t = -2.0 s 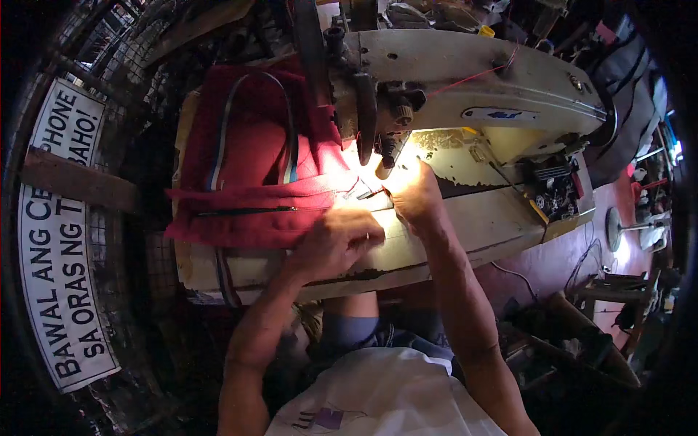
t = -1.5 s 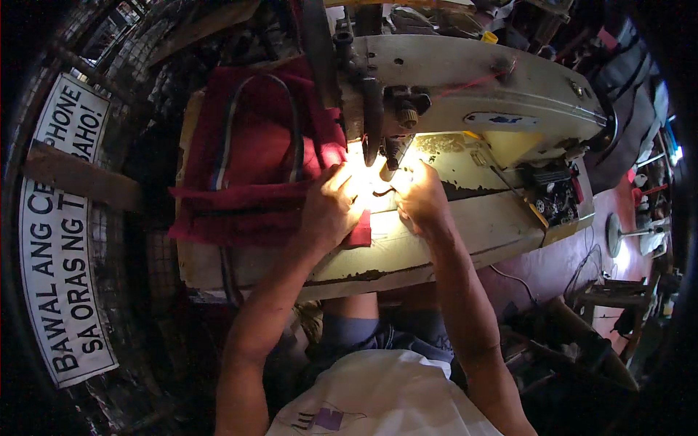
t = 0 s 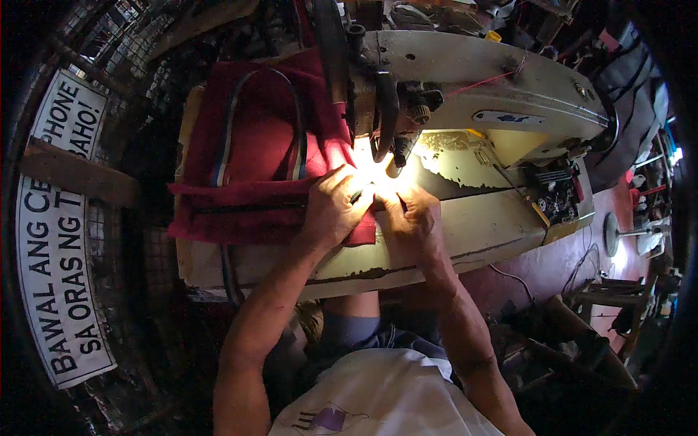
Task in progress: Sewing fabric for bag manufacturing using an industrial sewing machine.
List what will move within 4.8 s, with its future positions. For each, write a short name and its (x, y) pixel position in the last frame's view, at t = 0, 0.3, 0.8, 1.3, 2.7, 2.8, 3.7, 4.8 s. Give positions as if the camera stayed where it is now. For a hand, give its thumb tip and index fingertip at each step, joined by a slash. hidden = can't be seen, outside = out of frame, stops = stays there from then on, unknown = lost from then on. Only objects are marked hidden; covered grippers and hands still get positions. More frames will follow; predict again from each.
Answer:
red zippered tote bag with striped handles: (267, 156) (265, 159) (253, 166) (235, 165) (230, 178) (230, 180) (210, 206) (240, 217)
purple thread snips: (397, 202) (476, 194) (487, 205) stops
left hand: (373, 191)/(372, 182) (345, 204)/(346, 190) (304, 193)/(305, 187) (289, 180)/(285, 166) (192, 243)/(186, 233) (190, 242)/(186, 235) (95, 159)/(92, 150) (245, 242)/(237, 217)
right hand: (385, 195)/(383, 192) (468, 195)/(473, 182) (375, 189)/(390, 166) (387, 178)/(392, 182) (260, 257)/(250, 240) (255, 256)/(246, 240) (231, 295)/(213, 276) (318, 309)/(291, 289)

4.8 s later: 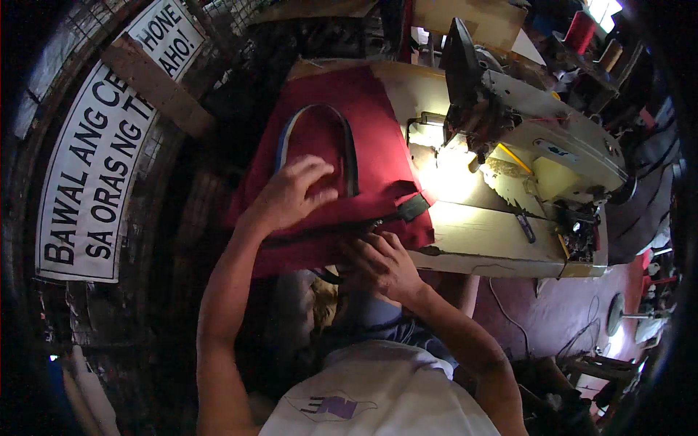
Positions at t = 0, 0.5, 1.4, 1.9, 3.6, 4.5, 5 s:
red zippered tote bag with striped handles: (327, 174) (347, 182) outside (329, 146) (348, 220) (347, 225) (340, 228)
left hand: (332, 193)/(331, 170) (312, 103)/(300, 92) unknown
right hand: (366, 277)/(350, 250) (383, 280)/(374, 252) (343, 269)/(316, 226) (359, 210)/(360, 181) (398, 193)/(385, 185) (381, 224)/(391, 195) (366, 231)/(374, 219)

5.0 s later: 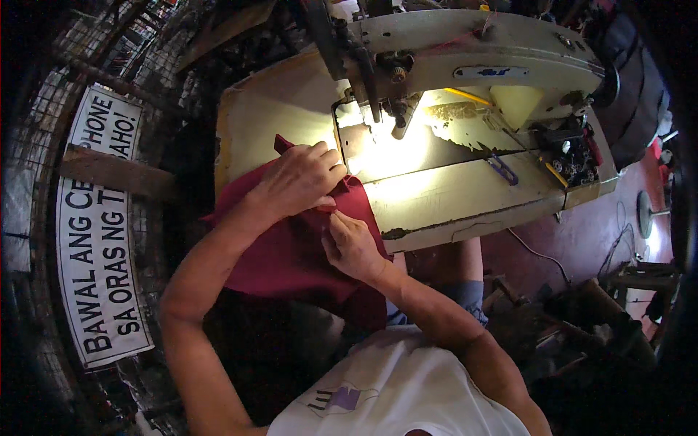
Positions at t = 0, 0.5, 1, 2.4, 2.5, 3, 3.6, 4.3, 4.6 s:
red zippered tote bag with striped handles: (297, 242) (290, 245) (302, 236) (322, 223) (322, 214) (304, 212) (301, 212) (300, 212) (306, 206)
left hand: (332, 191)/(334, 176) (325, 158)/(324, 150) (359, 161)/(357, 166) (388, 171)/(392, 160) (387, 172)/(390, 161) (371, 179)/(368, 161) (356, 183)/(361, 171) (372, 186)/(380, 176) (375, 167)/(379, 157)
right hand: (326, 235)/(327, 221) (336, 221)/(323, 193) (356, 195)/(346, 173) (386, 195)/(387, 184) (383, 200)/(383, 190) (365, 210)/(366, 190) (361, 210)/(366, 186) (363, 214)/(366, 197) (366, 209)/(368, 187)

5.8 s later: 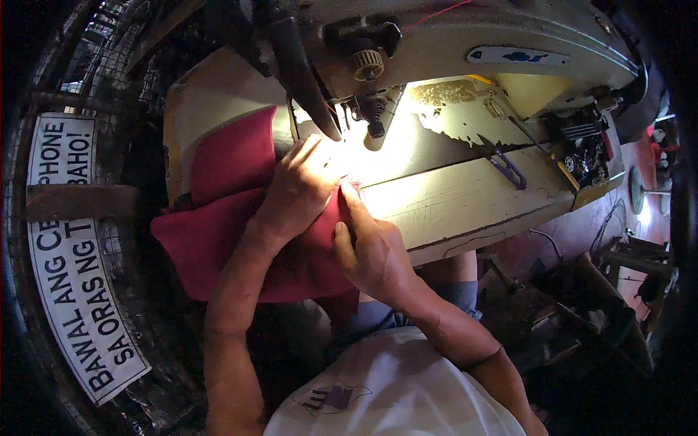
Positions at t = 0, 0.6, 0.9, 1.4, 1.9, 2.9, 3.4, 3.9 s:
red zippered tote bag with striped handles: (267, 223) (261, 242) (260, 235) (263, 224) (262, 215) (261, 208) stops
left hand: (339, 175)/(345, 162) (337, 186)/(346, 174) (336, 185)/(350, 173) (337, 178)/(345, 163) (332, 175)/(340, 157) (327, 168)/(340, 146) stops
right hand: (342, 228)/(349, 186) (342, 220)/(347, 183) (357, 207)/(351, 191) (380, 183)/(368, 166) (379, 177)/(367, 154) (411, 132)/(412, 107) (398, 151)/(406, 126) (374, 153)/(383, 133)

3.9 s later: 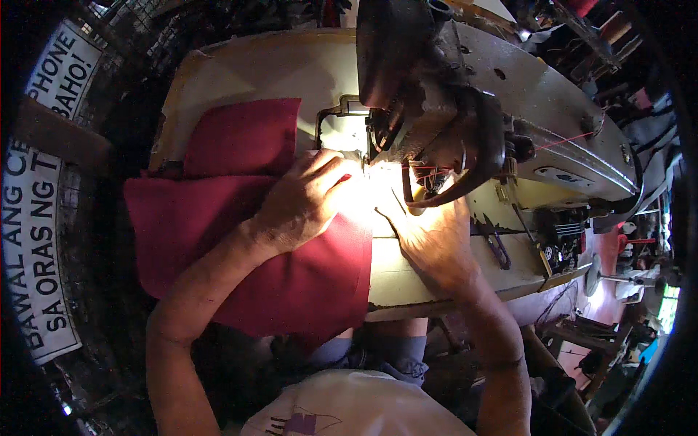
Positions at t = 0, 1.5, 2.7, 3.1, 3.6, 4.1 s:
red zippered tote bag with striped handles: (255, 223) (255, 224) (252, 227) (254, 225) (255, 238) (251, 244)
left hand: (341, 202)/(361, 183) (339, 190)/(362, 174) (344, 200)/(358, 185) (344, 192)/(359, 174) (316, 313)/(325, 296) (317, 299)/(322, 293)
right hand: (387, 204)/(398, 187) (541, 244)/(565, 230) (506, 267)/(522, 251) (371, 317)/(362, 299) (368, 320)/(357, 299) (389, 182)/(386, 171)

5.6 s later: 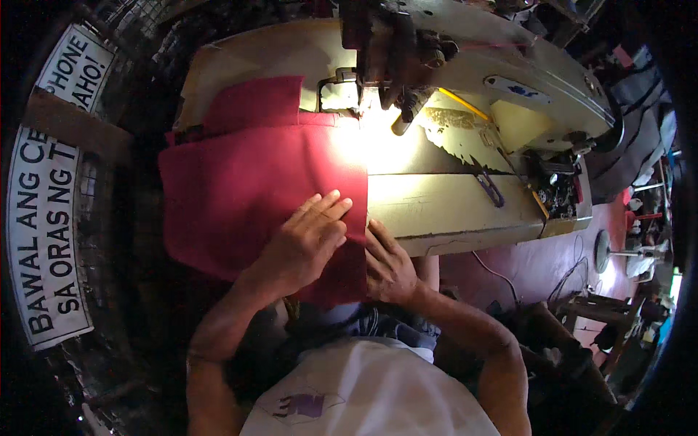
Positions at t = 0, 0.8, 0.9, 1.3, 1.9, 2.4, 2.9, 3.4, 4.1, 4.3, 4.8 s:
red zippered tote bag with striped handles: (270, 191) (275, 192) (275, 192) (274, 192) (277, 188) (279, 193) (277, 185) (281, 192) (276, 193) (278, 189) (275, 172)
left hand: (341, 238)/(340, 228) (359, 183)/(365, 156) (366, 183)/(362, 162) (366, 187)/(369, 164) (358, 184)/(355, 154) (355, 195)/(356, 166) (350, 195)/(357, 162) (341, 197)/(348, 157) (353, 203)/(353, 162) (356, 204)/(360, 162) (349, 177)/(355, 135)
right hand: (365, 283)/(352, 250) (365, 298)/(345, 267) (363, 298)/(343, 267) (361, 297)/(344, 266) (366, 290)/(349, 254) (377, 292)/(363, 254) (370, 286)/(356, 254) (370, 294)/(359, 267) (371, 298)/(352, 269) (374, 302)/(356, 275) (361, 280)/(344, 249)

